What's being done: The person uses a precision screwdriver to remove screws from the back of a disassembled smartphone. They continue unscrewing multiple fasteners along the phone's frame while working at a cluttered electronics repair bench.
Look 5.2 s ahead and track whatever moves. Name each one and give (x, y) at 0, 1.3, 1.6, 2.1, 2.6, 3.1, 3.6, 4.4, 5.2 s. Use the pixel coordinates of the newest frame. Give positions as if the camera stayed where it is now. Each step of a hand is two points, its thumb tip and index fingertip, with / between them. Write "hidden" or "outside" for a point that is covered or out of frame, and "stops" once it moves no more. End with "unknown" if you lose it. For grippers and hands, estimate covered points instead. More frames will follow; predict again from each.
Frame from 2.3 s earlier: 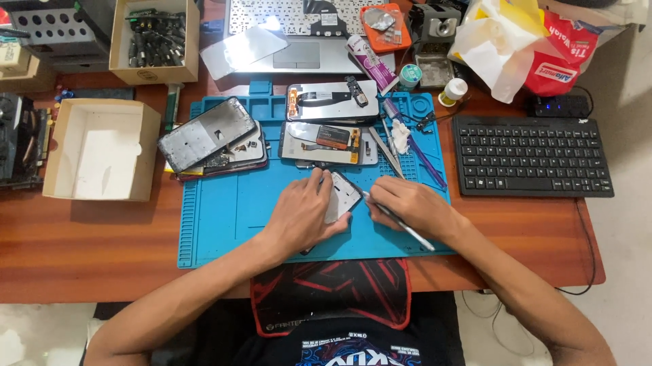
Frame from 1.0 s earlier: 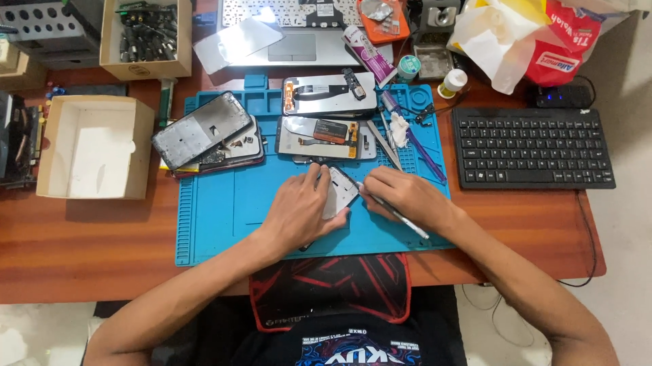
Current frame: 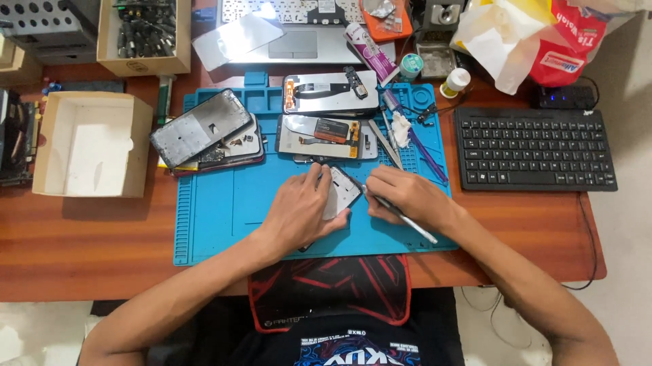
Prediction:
left hand: (350, 211)/(328, 171) (354, 218)/(335, 178) (354, 218)/(334, 179) (354, 218)/(334, 178) (352, 221)/(334, 179) stops

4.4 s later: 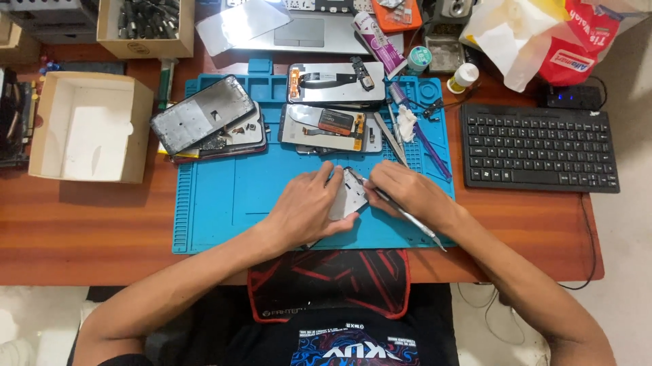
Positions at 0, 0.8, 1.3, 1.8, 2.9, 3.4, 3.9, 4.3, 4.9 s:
gray smartphone frame with black rim: (328, 205) (327, 205) (328, 204) (328, 204) (334, 202) (340, 207) (343, 211) (328, 210) (327, 192)
silver pen-shaped precision tool: (403, 211) (400, 210) (409, 211) (402, 213) (414, 179) (427, 177) (429, 176) (422, 197) (423, 193)
left hand: (357, 216)/(340, 173) (355, 217)/(341, 172) (355, 218)/(340, 171) (356, 216)/(340, 171) (359, 221)/(353, 168) (364, 227)/(364, 173) (365, 234)/(371, 182) (347, 238)/(358, 190) (337, 207)/(348, 198)
right hand: (364, 189)/(375, 193) (361, 191)/(374, 195) (367, 190)/(373, 191) (369, 194)/(373, 188) (369, 180)/(387, 172) (375, 176)/(402, 165) (375, 171)/(410, 170) (376, 181)/(401, 184) (385, 176)/(385, 171)

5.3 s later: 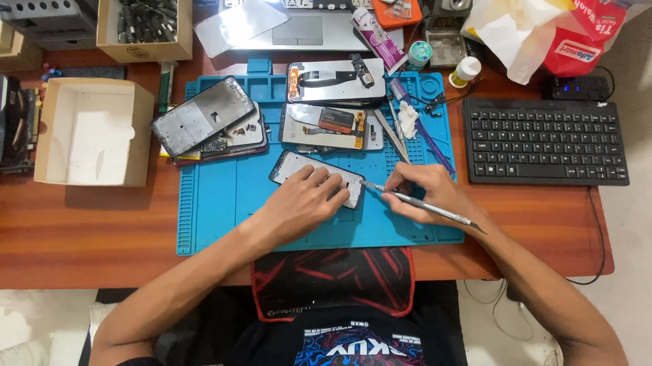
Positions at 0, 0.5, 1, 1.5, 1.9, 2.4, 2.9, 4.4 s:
silver pen-shaped precision tool: (422, 204) (420, 211) (418, 211) (421, 210) (414, 207) (425, 197) (420, 201) (416, 187)
right hand: (385, 192)/(387, 188) (383, 196)/(390, 196) (381, 199)/(390, 195) (381, 199)/(393, 197) (378, 197)/(386, 196) (384, 184)/(388, 178) (380, 187)/(382, 183) (373, 180)/(374, 179)

